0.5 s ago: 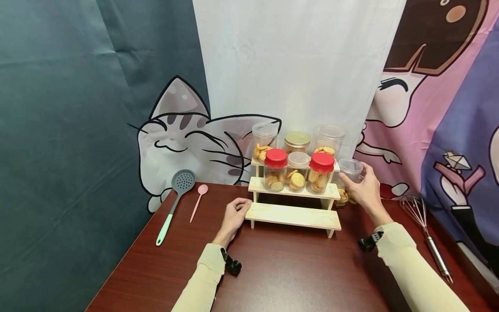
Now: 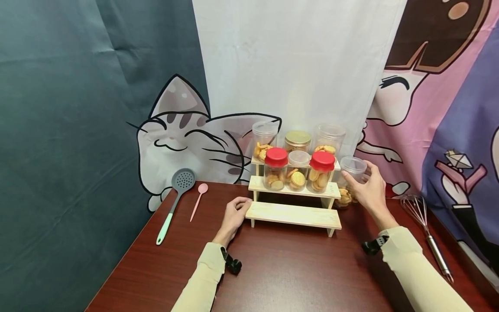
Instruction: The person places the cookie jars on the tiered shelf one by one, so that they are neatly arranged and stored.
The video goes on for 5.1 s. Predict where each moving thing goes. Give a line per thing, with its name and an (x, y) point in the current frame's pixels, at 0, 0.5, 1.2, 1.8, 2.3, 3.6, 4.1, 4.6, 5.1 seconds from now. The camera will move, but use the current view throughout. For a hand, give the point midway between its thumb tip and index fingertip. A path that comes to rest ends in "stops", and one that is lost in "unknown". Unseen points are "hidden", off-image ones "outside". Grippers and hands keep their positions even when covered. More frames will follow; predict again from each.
tall clear cookie jar: (349, 181) (356, 183) (353, 189) (312, 200) (288, 193) stops
right hand: (356, 167) (362, 166) (360, 170) (317, 181) (292, 177) (316, 184) (351, 178) (369, 175) (366, 177)

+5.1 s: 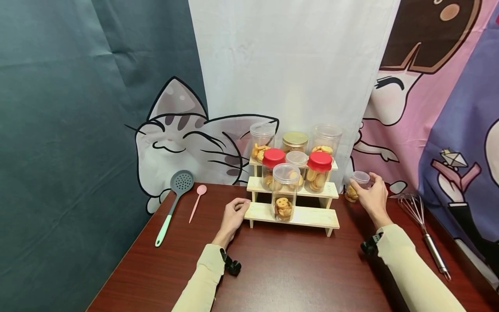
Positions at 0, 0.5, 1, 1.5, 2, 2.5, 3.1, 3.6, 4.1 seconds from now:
small clear cookie jar: (356, 187) (357, 187) (357, 188) (351, 189) (335, 197) (310, 201) stops
left hand: (249, 203) (249, 202) (249, 202) (249, 202) (249, 203) (250, 202) (249, 202) (249, 202) (239, 189)
right hand: (363, 177) (362, 178) (361, 177) (354, 178) (335, 185) (311, 191) (312, 192) (340, 185) (366, 188)

